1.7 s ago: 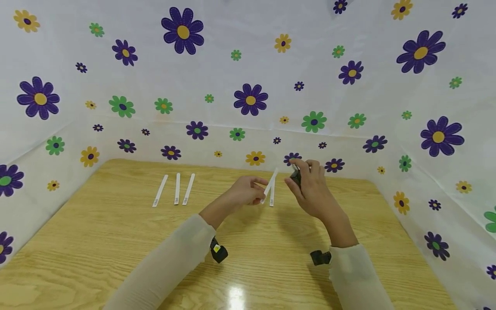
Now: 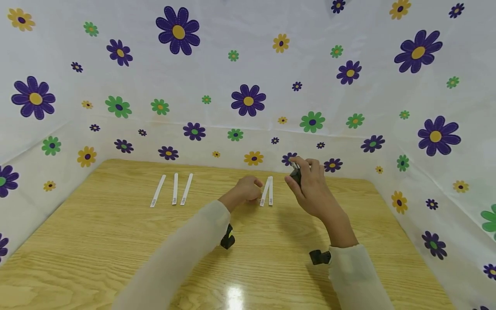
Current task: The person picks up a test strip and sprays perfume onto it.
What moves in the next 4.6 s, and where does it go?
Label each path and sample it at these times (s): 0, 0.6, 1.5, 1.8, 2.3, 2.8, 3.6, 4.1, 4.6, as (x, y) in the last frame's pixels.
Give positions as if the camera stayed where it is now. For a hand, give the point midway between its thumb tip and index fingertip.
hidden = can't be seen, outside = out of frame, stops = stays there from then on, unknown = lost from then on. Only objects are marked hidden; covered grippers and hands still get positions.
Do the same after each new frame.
left hand: (261, 191) (239, 187) (196, 188) (184, 190) (170, 193) (166, 195) (158, 193) stops

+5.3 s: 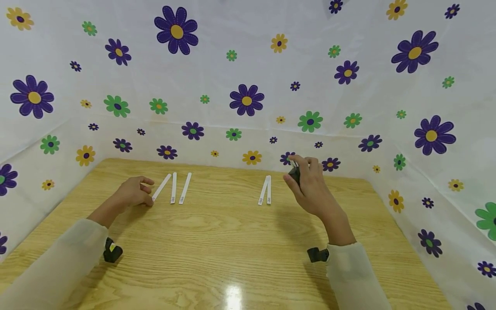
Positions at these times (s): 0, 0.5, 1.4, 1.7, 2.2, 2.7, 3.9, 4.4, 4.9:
white paper test strip: (160, 189) (161, 189) (168, 179) (182, 178) (213, 181) (237, 184) (265, 185) stops
left hand: (158, 193) (160, 192) (169, 183) (182, 182) (211, 186) (233, 190) (261, 191) stops

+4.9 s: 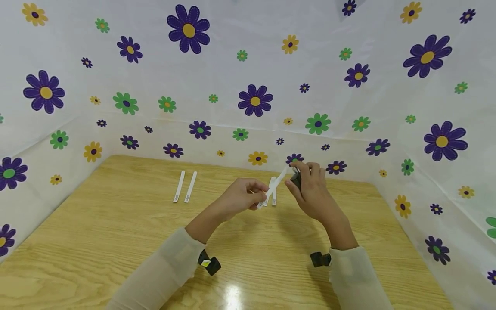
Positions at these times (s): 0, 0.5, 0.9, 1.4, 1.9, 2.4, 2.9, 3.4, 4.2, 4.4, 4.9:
white paper test strip: (273, 187) (273, 187) (273, 187) (273, 187) (269, 187) (267, 189) (266, 190) (264, 188) stops
left hand: (268, 193) (269, 193) (268, 193) (268, 193) (264, 192) (263, 193) (263, 193) (260, 192) (257, 195) (255, 189) (244, 187)

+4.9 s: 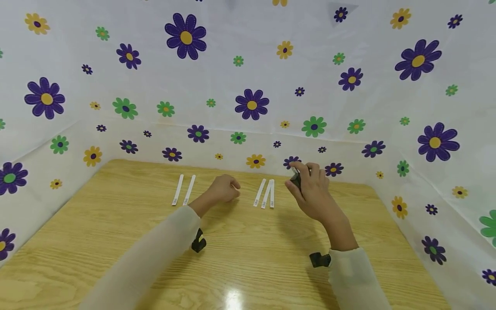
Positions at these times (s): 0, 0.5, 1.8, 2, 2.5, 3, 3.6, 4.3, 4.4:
white paper test strip: (177, 189) (177, 189) (177, 189) (179, 188) (179, 187) (180, 188) (185, 180) (206, 180) (209, 180)
left hand: (242, 190) (226, 192) (183, 193) (182, 193) (182, 193) (180, 192) (184, 184) (204, 184) (208, 184)

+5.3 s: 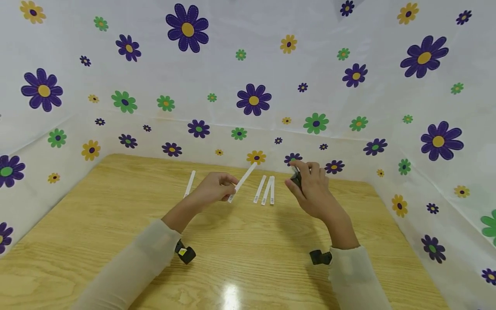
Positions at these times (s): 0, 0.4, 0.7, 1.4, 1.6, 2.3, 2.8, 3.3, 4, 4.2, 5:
dark perfume spray bottle: (297, 177) (296, 178) (296, 178) (293, 180) (290, 180) (285, 182) (285, 182) (284, 182) (285, 183) (285, 183) (289, 180)
white paper test strip: (243, 181) (254, 186) (257, 188) (259, 190) (260, 190) (261, 191) (261, 191) (261, 191) (261, 191) (261, 192) (254, 189)
left hand: (239, 186) (250, 190) (252, 193) (255, 194) (255, 194) (256, 195) (257, 195) (256, 195) (256, 195) (256, 196) (251, 191)
right hand: (288, 172) (288, 173) (287, 173) (284, 173) (281, 174) (277, 177) (277, 178) (276, 178) (277, 179) (277, 178) (281, 175)

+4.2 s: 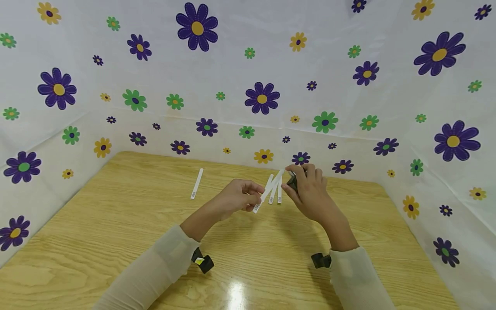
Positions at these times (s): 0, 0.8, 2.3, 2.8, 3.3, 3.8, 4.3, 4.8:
left hand: (263, 194) (258, 190) (259, 189) (259, 189) (256, 186) (251, 188) (231, 189) (212, 188)

